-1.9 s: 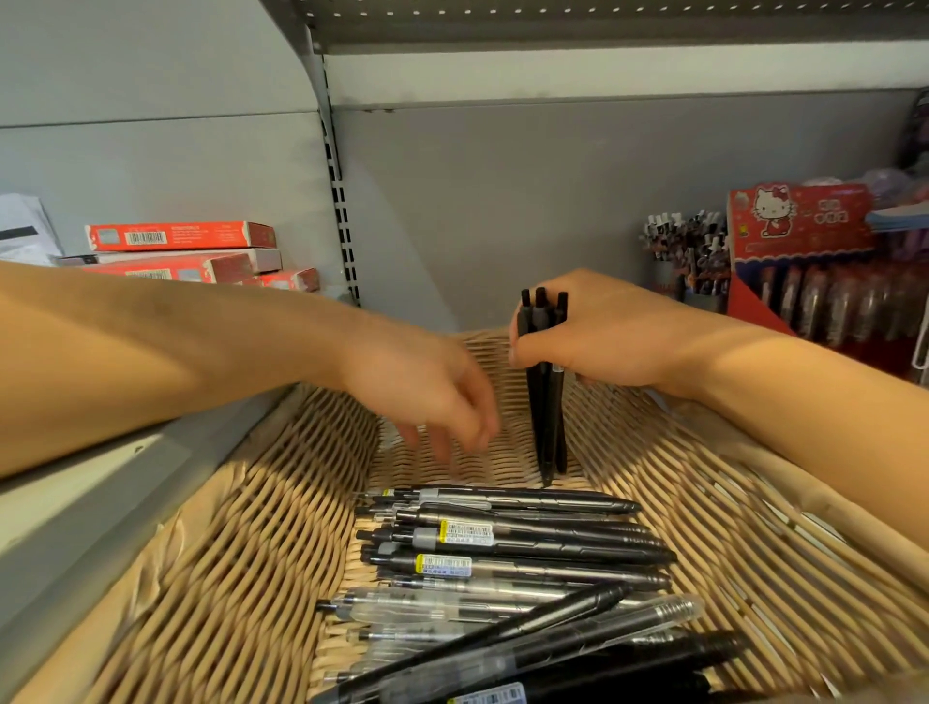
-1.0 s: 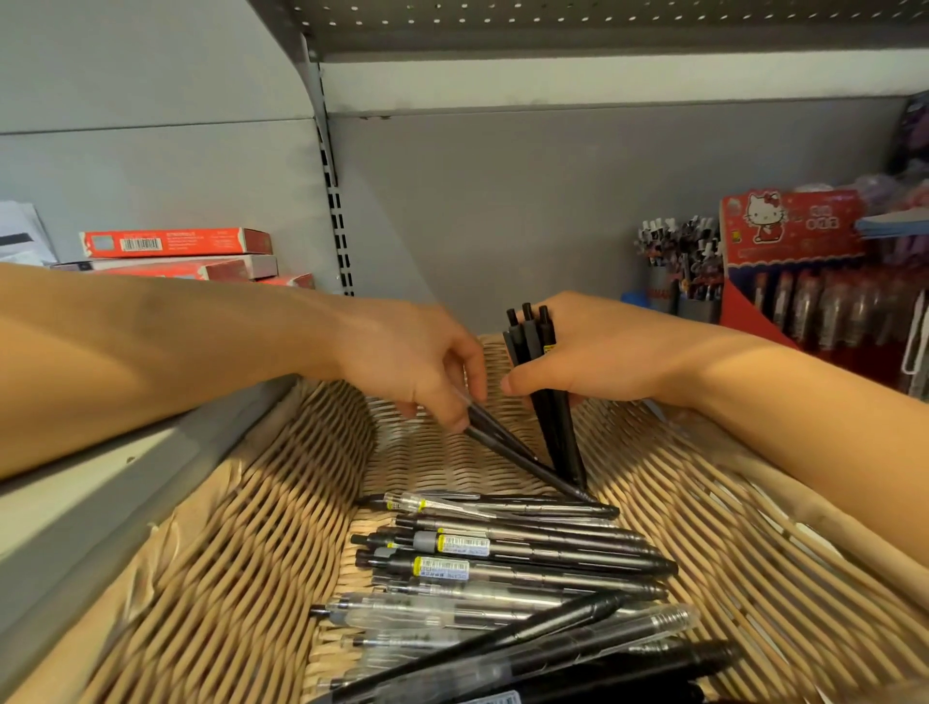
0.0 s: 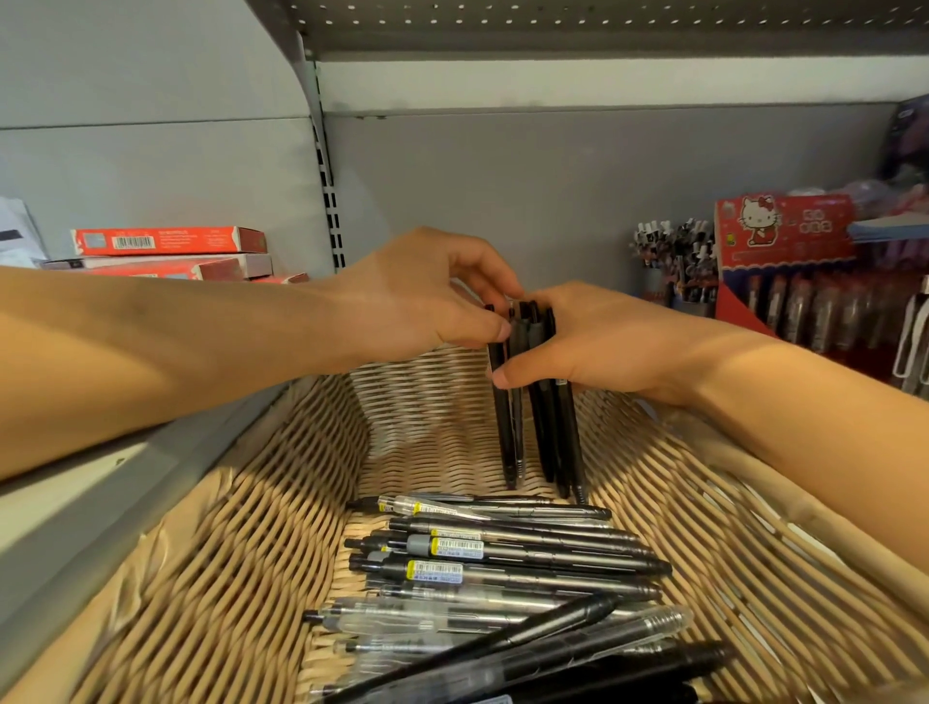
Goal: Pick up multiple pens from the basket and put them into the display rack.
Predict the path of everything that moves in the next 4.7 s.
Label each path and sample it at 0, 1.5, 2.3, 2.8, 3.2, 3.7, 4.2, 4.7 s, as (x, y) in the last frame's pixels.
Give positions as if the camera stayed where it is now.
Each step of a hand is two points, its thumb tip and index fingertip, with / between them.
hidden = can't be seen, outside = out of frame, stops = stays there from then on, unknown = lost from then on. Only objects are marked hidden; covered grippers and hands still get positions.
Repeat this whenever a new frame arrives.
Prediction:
bunch of black and clear pens: (546, 395) (528, 410) (532, 399) (531, 382) (529, 389) (532, 389) (545, 378) (554, 393)
clear pen with barcode label: (488, 515) (488, 515) (488, 515) (503, 511) (488, 502) (515, 432) (506, 396) (509, 387)
left hand: (507, 332)/(522, 300) (459, 425)/(447, 410) (487, 382)/(501, 328) (467, 499)/(479, 496) (446, 483)/(445, 485) (494, 401)/(472, 404) (487, 375)/(499, 341) (478, 370)/(492, 335)
right hand: (483, 379)/(484, 358) (483, 440)/(474, 414) (480, 407)/(484, 395) (476, 394)/(488, 383) (479, 412)/(492, 391) (481, 407)/(473, 388) (485, 387)/(482, 366) (504, 408)/(496, 392)

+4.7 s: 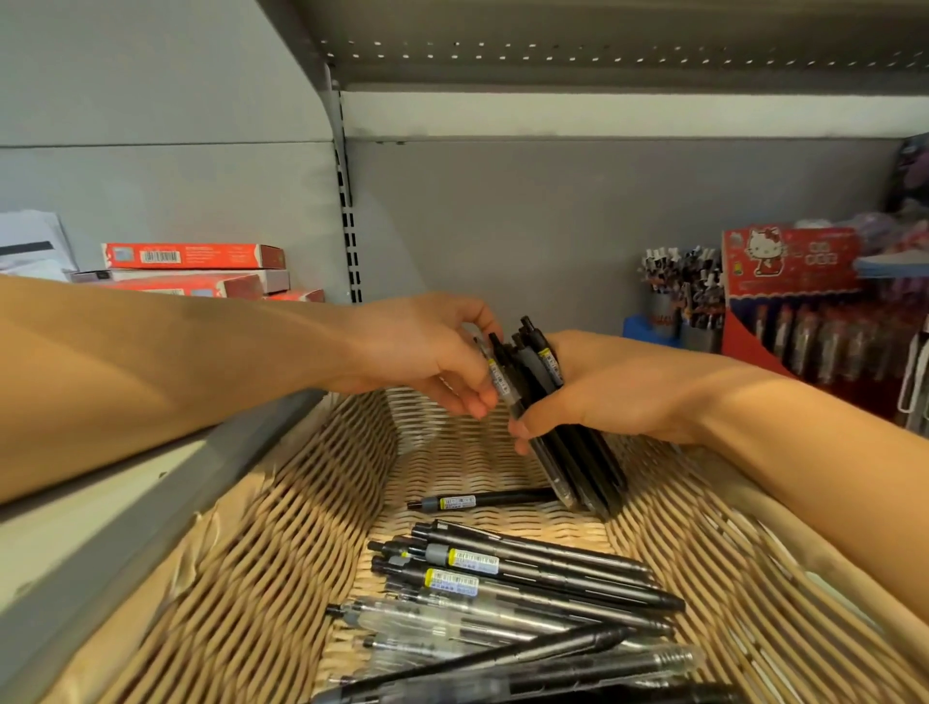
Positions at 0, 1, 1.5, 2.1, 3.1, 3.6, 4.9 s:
bunch of black and clear pens: (563, 418) outside outside hidden hidden hidden hidden
left hand: (489, 393)/(504, 359) outside outside unknown
right hand: (514, 431)/(507, 415) outside outside unknown

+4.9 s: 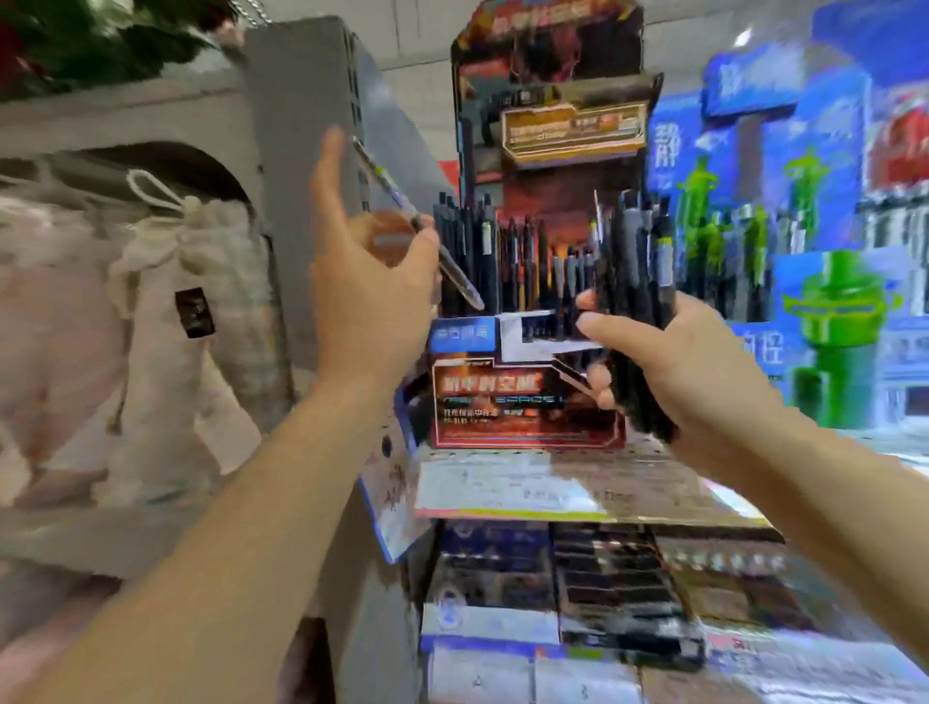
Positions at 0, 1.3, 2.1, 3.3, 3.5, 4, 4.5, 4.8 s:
bunch of black and clear pens: (633, 312) (562, 307) (566, 304) (565, 288) (573, 295) (576, 297) (592, 290) (596, 287)
clear pen with barcode label: (418, 222) hidden (459, 236) hidden hidden hidden hidden hidden
black pen with barcode label: hidden hidden hidden (504, 258) (473, 231) (474, 210) (472, 244) (485, 247)
left hand: (426, 227)/(337, 138) (540, 317)/(516, 313) (465, 170)/(458, 117) (507, 221)/(494, 191) (450, 184)/(425, 133) (477, 170)/(477, 100) (480, 238)/(474, 170) (484, 238)/(495, 183)
right hand: (577, 318)/(580, 309) (533, 319)/(527, 308) (527, 307)/(524, 293) (520, 297)/(526, 287) (540, 280)/(529, 288) (542, 288)/(541, 312) (560, 274)/(560, 285) (560, 279)/(562, 283)

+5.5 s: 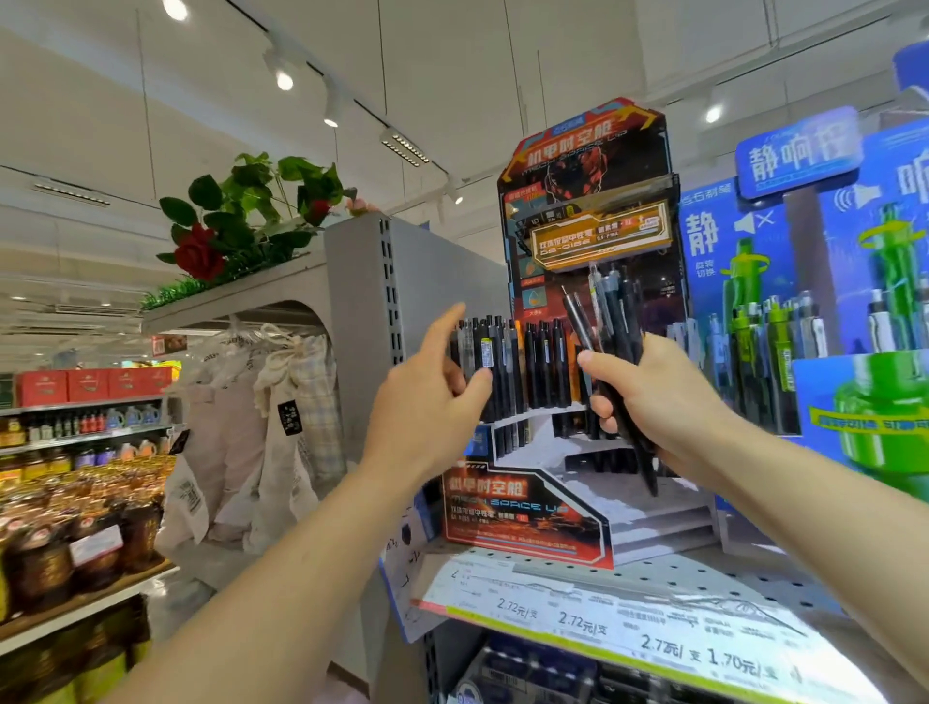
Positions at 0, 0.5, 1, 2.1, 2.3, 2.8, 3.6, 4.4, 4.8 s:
bunch of black and clear pens: (618, 366) (630, 385) (608, 384) (687, 340) (683, 342) (667, 354) (704, 333) (699, 345) (681, 349)
black retractable pen: hidden hidden (576, 361) (589, 380) (589, 388) (588, 381) hidden hidden hidden
clear retractable pen: hidden hidden hidden hidden hidden hidden (578, 343) (600, 394) (601, 409)
left hand: (484, 361)/(462, 297) (474, 332)/(480, 323) (527, 346)/(540, 344) (590, 374)/(588, 327) (588, 382)/(585, 327) (584, 365)/(569, 316) (581, 313)/(566, 264) (607, 379)/(597, 326) (582, 330)/(574, 284)
right hand: (579, 351)/(587, 359) (590, 361)/(597, 370) (571, 367)/(566, 365) (644, 310)/(639, 309) (641, 316)/(636, 314) (624, 340)/(613, 337) (661, 316)/(647, 318) (656, 332)/(634, 324) (631, 341)/(620, 345)

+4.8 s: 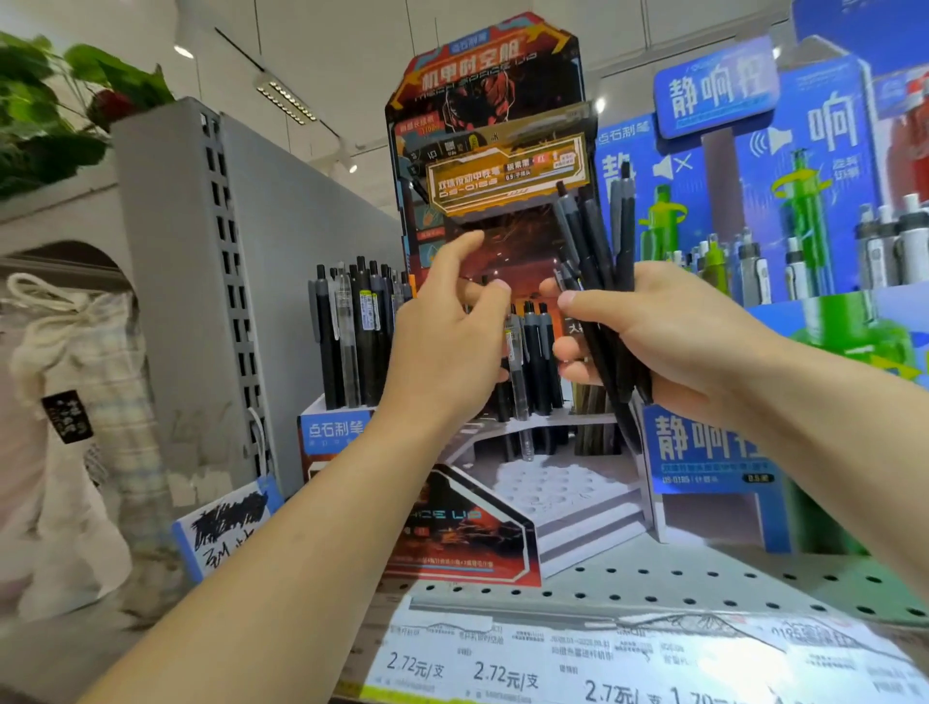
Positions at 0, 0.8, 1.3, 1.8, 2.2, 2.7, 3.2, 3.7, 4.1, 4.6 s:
bunch of black and clear pens: (610, 302) (629, 280) (626, 280) (617, 281) (603, 296) (614, 284) (610, 290) (611, 298) (614, 298) (619, 288)
black retractable pen: hidden (477, 307) (494, 350) hidden hidden hidden hidden hidden hidden hidden
black retractable pen: hidden hidden hidden hidden (560, 319) (478, 321) (480, 343) hidden hidden hidden
smoky translucent pen: hidden hidden hidden hidden hidden hidden hidden (588, 294) (597, 299) (574, 309)
left hand: (494, 280)/(483, 222) (445, 248)/(455, 207) (490, 294)/(498, 257) (503, 352)/(468, 310) (507, 235)/(506, 217) (481, 283)/(481, 241) (491, 273)/(491, 238) (500, 356)/(478, 304) (491, 344)/(456, 333) (452, 353)/(459, 332)
right hand: (552, 293)/(539, 299) (579, 267)/(555, 275) (573, 274)/(545, 280) (571, 283)/(548, 280) (538, 307)/(536, 321) (560, 277)/(529, 288) (559, 279)/(532, 288) (568, 280)/(539, 286) (574, 265)/(548, 282) (556, 274)/(556, 265)

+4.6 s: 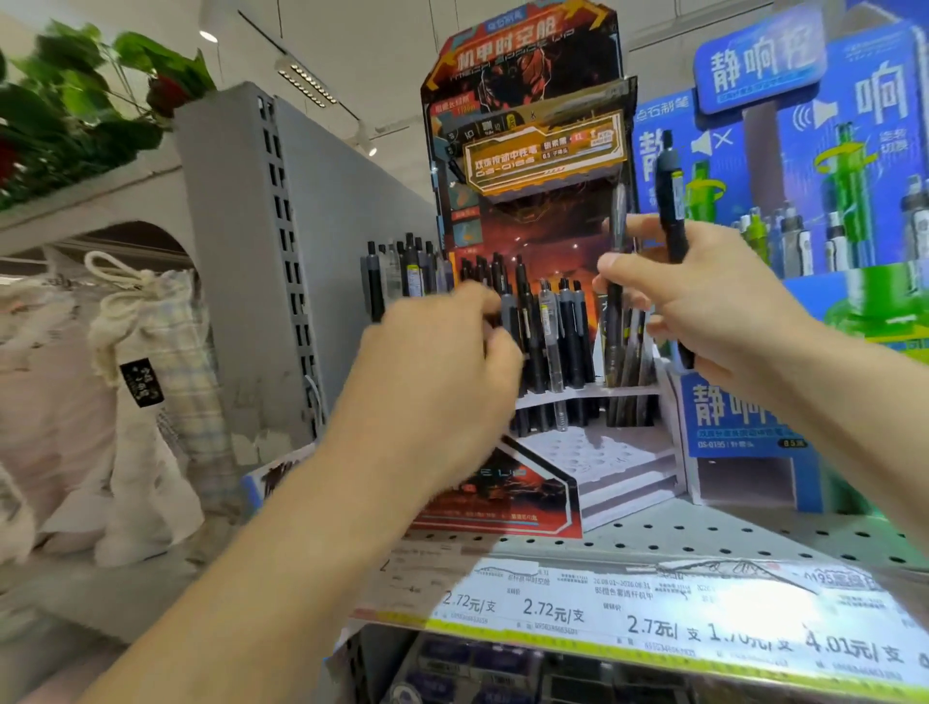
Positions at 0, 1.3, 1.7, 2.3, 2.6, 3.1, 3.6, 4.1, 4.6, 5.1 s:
bunch of black and clear pens: (660, 261) (564, 270) (543, 283) (531, 323) (529, 322) hidden hidden hidden hidden hidden
smoky translucent pen: (615, 283) (555, 338) hidden hidden hidden hidden hidden hidden hidden hidden
black pen with grey top: hidden hidden hidden hidden hidden (565, 286) (519, 327) (494, 330) (503, 341) (503, 341)
left hand: (504, 321)/(506, 303) (507, 456)/(500, 423) (510, 455)/(503, 422) (503, 455)/(499, 421) (505, 457)/(501, 422) (506, 463)/(504, 425) stops
right hand: (598, 249)/(598, 239) (546, 293)/(544, 178) (527, 292)/(532, 201) (520, 336)/(512, 256) (505, 335)/(511, 260) (538, 237)/(513, 271) (499, 310)/(507, 227) (476, 334)/(470, 265) (486, 288)/(468, 246) (480, 308)/(476, 275)

